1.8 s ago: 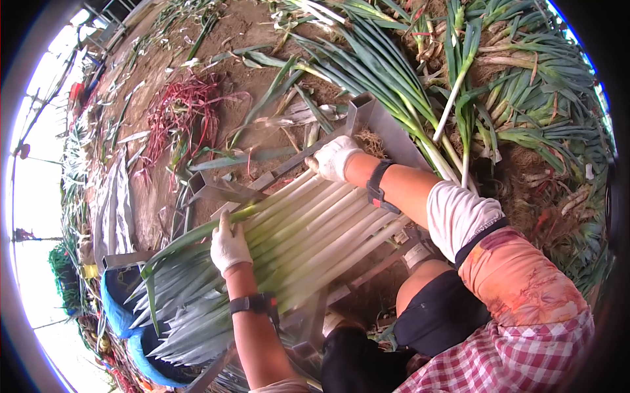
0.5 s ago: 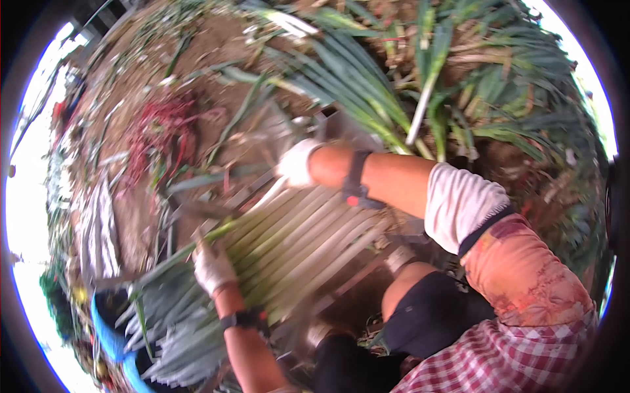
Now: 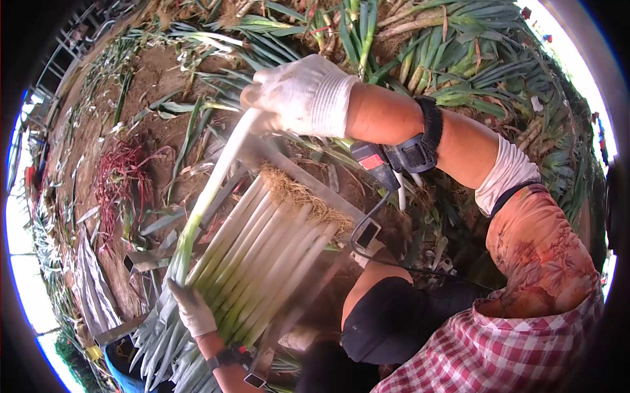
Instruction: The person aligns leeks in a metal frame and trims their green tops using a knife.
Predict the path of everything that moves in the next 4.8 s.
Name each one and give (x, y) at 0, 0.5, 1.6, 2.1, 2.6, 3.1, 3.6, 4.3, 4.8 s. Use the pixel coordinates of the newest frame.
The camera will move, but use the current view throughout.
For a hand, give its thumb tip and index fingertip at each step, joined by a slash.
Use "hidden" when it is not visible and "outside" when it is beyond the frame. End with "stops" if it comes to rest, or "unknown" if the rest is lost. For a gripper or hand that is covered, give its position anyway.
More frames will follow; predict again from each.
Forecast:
slender leek with long white stalk: (194, 222) (164, 319) (284, 115) (284, 115) (284, 115) (284, 115) hidden hidden hidden
straight leek with bright white stalk: (365, 49) (365, 49) (365, 49) (365, 61) (359, 24) outside hidden hidden hidden
thin leek with curved stalk: hidden hidden hidden hidden hidden hidden outside outside (304, 390)
left hand: (193, 292)/(167, 279) (116, 353)/(105, 347) (212, 349)/(183, 333) (226, 377)/(205, 371) unknown
right hand: (257, 119)/(256, 102) (307, 267)/(314, 245) (361, 136)/(362, 136) (353, 119)/(362, 110) unknown

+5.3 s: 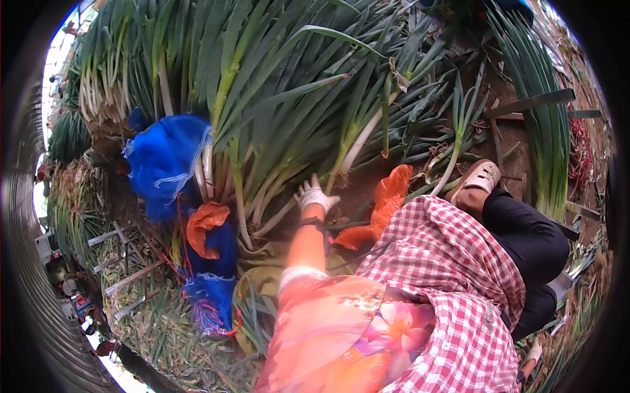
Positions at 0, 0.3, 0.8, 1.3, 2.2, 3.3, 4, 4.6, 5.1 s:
thick leek with a bent leaf: hidden hidden (297, 156) (318, 172) (503, 24) (525, 141) hidden (596, 185) (570, 198)
left hand: (334, 197)/(311, 173) (328, 192)/(311, 179) (291, 174)/(280, 162) (313, 188)/(305, 174) outside (412, 19)/(428, 27) unknown
right hand: (537, 335)/(536, 334) (541, 324)/(540, 322) (542, 330)/(541, 327) (544, 331)/(543, 328) (518, 214)/(523, 170) (573, 264)/(581, 249) unknown

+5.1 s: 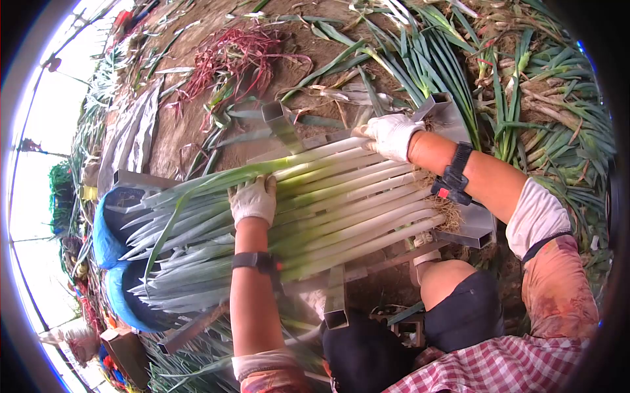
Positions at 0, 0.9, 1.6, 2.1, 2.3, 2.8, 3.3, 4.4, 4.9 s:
thick leek with a bent leaf: (283, 163) (290, 168) (292, 168) (292, 167) (290, 168) (292, 167) (296, 167) (283, 163) (283, 163)
small bunch of rooted leeks: hidden hidden hidden hidden hidden hidden hidden (515, 171) (495, 179)
left hand: (273, 177)/(262, 174) (274, 188)/(266, 182) (275, 187)/(268, 179) (276, 189)/(267, 181) (275, 187)/(268, 179) (255, 172)/(239, 153) (212, 185)/(203, 181) (333, 238)/(322, 201) (291, 300)/(270, 276)
right hand: (365, 147)/(354, 133) (350, 153)/(354, 145) (344, 156)/(351, 151) (365, 138)/(376, 142) (366, 137)/(375, 140) (366, 140)/(375, 146) (367, 140)/(371, 142) (521, 198)/(514, 199) (481, 211)/(486, 210)

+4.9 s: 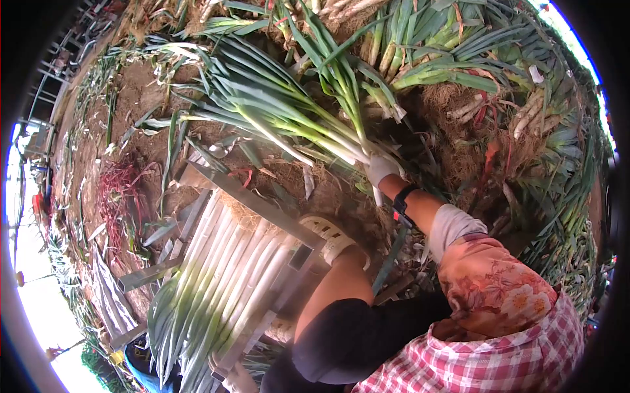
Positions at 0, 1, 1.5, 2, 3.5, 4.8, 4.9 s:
small bunch of rooted leeks: (356, 123) (346, 114) (86, 275) (223, 313) (222, 325) (225, 329) (225, 329)
left hand: (236, 360)/(214, 352) (277, 381)/(263, 377) outside/(266, 391) (264, 392)/(248, 388) (216, 357)/(202, 346) (223, 387)/(193, 377) (224, 380)/(192, 368)
right hand: (365, 166)/(373, 158) (370, 183)/(362, 175) (203, 366)/(182, 306) (251, 272)/(242, 264) (252, 280)/(245, 274) (213, 267)/(200, 249) (202, 254)/(192, 241)

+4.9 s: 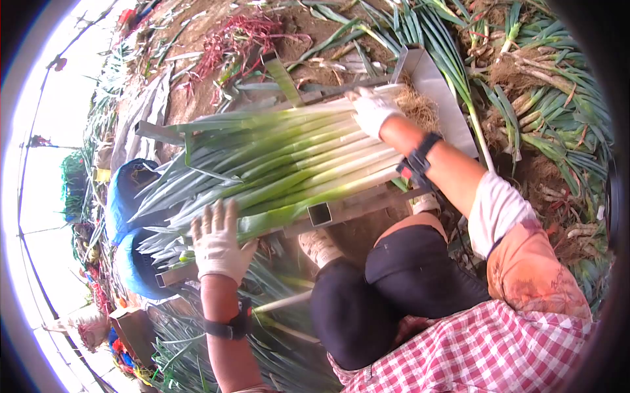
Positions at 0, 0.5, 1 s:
thick leek with a bent leaf: (281, 115) (275, 116) (300, 118)
left hand: (250, 246)/(226, 208) (269, 196)/(252, 160) (286, 203)/(283, 184)
right hand: (355, 113)/(350, 98) (371, 127)/(366, 113) (401, 160)/(394, 152)

